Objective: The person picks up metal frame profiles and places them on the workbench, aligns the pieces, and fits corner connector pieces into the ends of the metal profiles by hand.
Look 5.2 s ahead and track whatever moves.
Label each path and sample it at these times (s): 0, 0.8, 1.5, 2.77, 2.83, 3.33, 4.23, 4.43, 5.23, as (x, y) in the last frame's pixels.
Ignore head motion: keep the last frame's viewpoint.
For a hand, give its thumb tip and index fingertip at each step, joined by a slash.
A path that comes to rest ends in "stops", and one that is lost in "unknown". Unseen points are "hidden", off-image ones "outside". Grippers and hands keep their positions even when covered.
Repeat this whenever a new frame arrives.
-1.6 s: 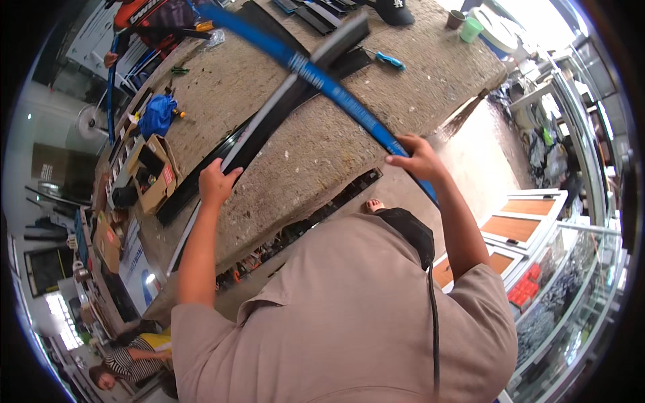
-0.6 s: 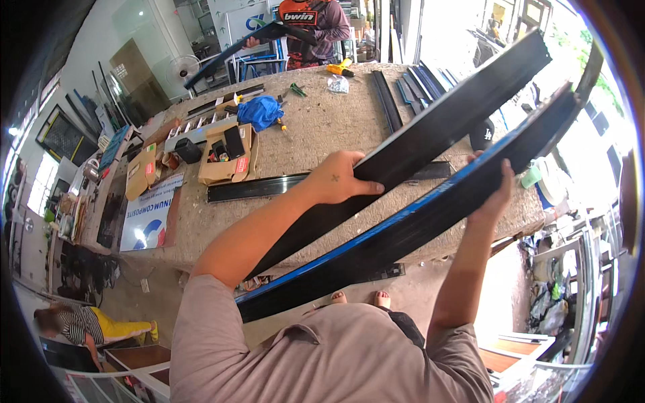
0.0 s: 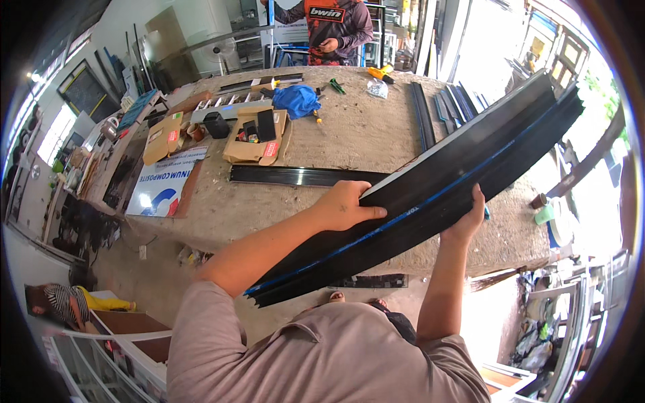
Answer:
black metal profile with white-film edge: (401, 189) (332, 204) hidden (287, 151) (300, 154) (282, 192) (208, 257) (196, 256) (243, 258)
black metal profile with blue film: (423, 220) (348, 195) (189, 219) (313, 146) (324, 148) (297, 193) (221, 246) (221, 239) (385, 247)
long black metal profile: (341, 178) (341, 178) (336, 183) (393, 178) stops
left hand: (385, 218)/(375, 205) (331, 237)/(313, 227) (218, 261)/(208, 252) (247, 239)/(233, 224) (251, 239)/(238, 223) (254, 227)/(252, 193) (185, 237)/(194, 229) (187, 243)/(199, 233) (236, 234)/(228, 236)
right hand: (479, 188)/(466, 174) (401, 155)/(391, 153) (380, 200)/(382, 185) (389, 146)/(396, 139) (372, 138)/(373, 132) (307, 146)/(313, 136) (230, 266)/(233, 236) (241, 268)/(247, 237) (380, 240)/(398, 221)

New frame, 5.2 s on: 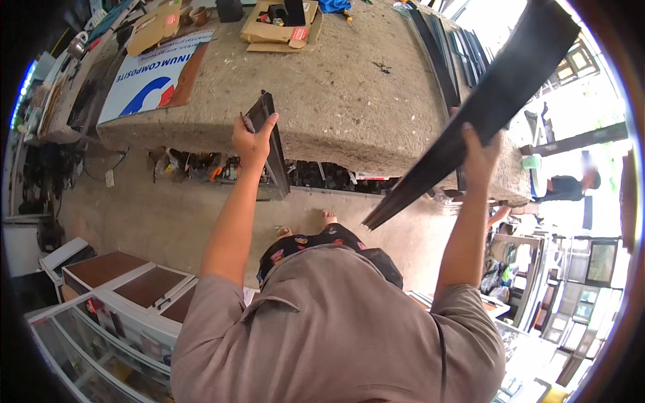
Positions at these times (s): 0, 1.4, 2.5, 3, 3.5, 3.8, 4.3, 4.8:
black metal profile with white-film edge: (272, 146) (262, 142) (272, 141) (259, 139) (261, 129) (256, 129) stops
black metal profile with blue film: (469, 131) (464, 132) hidden (329, 130) (312, 126) stops
left hand: (268, 114)/(251, 120) (255, 111)/(246, 105) (238, 112)/(249, 96) (224, 116)/(255, 99) (236, 132)/(268, 111) (238, 133)/(260, 113) (229, 138)/(264, 116) (237, 136)/(255, 116)
right hand: (471, 123)/(479, 112) (578, 120)/(525, 41) unknown

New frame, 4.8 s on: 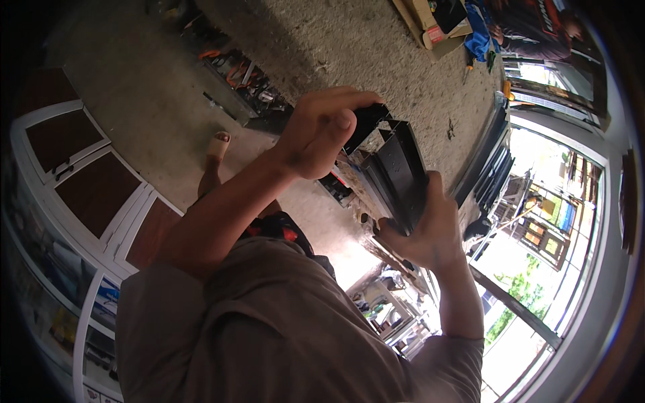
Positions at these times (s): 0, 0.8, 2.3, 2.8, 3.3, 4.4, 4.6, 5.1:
black metal profile with white-film edge: (365, 127) (363, 127) (353, 137) (345, 155) (349, 161) (388, 185) (424, 239) (451, 343)
black metal profile with blue film: (400, 174) (401, 178) (380, 183) (380, 188) (386, 195) (414, 226) (426, 264) (416, 293)
left hand: (355, 118)/(377, 98) (347, 118)/(372, 103) (350, 167)/(370, 112) (347, 215)/(376, 128) (349, 217)/(378, 134) (335, 242)/(441, 154) (365, 265)/(500, 223) (432, 351)/(503, 310)

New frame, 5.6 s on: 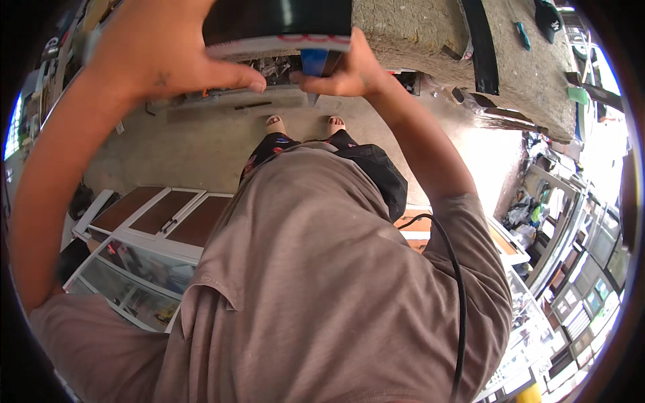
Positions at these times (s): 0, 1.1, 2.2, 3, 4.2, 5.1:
black metal profile with white-film edge: (237, 25) outside (162, 4) outside outside outside
black metal profile with blue film: (317, 65) (268, 26) (296, 12) (309, 3) (328, 10) hidden
left hand: (268, 73)/outside (277, 40)/outside (256, 2)/outside (240, 4)/outside (200, 14)/outside (212, 26)/outside
right hand: (299, 82)/(292, 30) (289, 23)/outside outside (309, 8)/outside (280, 35)/outside (284, 42)/outside

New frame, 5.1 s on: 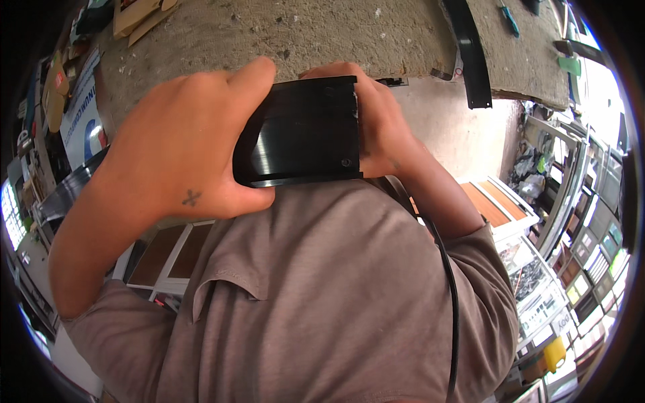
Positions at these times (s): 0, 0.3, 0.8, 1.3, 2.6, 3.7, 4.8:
black metal profile with white-film edge: (161, 151) (161, 147) (161, 152) (164, 162) (204, 151) (175, 144) (194, 141)
black metal profile with blue film: hidden hidden hidden hidden (305, 139) (330, 93) (339, 96)
left hand: (242, 171)/(245, 99) (245, 176)/(250, 98) (239, 180)/(242, 103) (243, 185)/(250, 108) (227, 194)/(227, 102) (251, 179)/(260, 96) (270, 179)/(281, 96)
right hand: (316, 160)/(309, 77) (317, 160)/(312, 80) (314, 158)/(305, 83) (320, 164)/(308, 87) (298, 154)/(290, 97) (321, 147)/(313, 84) (321, 152)/(320, 89)

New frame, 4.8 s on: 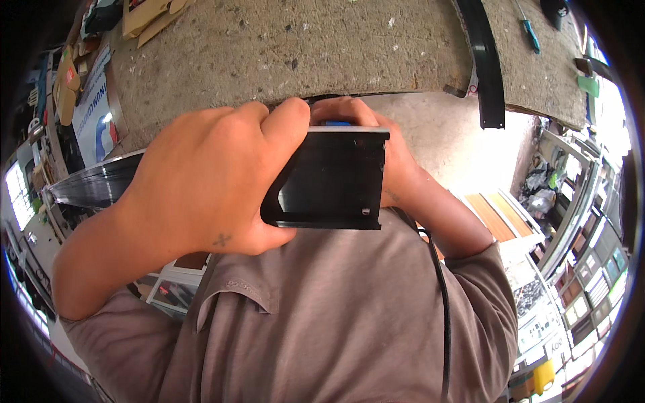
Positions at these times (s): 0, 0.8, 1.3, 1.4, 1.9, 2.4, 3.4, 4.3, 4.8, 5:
black metal profile with white-film edge: (192, 176) (197, 181) (212, 188) (215, 192) (151, 205) (160, 200) (134, 174) (149, 112) (151, 110) (148, 114)
black metal profile with blue film: (339, 124) (308, 127) (307, 159) (309, 161) (305, 137) (311, 134) hidden (319, 128) (326, 138) (322, 138)
left hand: (264, 210)/(274, 134) (251, 218)/(254, 134) (252, 226)/(240, 136) (256, 229)/(243, 139) (252, 224)/(249, 144) (265, 228)/(257, 147) (294, 179)/(293, 102) (342, 123)/(356, 46) (412, 154)/(372, 44) (409, 145)/(369, 42)
right hand: (319, 179)/(319, 117) (292, 195)/(298, 127) (284, 192)/(294, 138) (287, 190)/(299, 137) (297, 200)/(295, 127) (298, 199)/(299, 129) (322, 161)/(320, 105) (345, 123)/(329, 75) (362, 104)/(344, 61) (351, 106)/(332, 70)

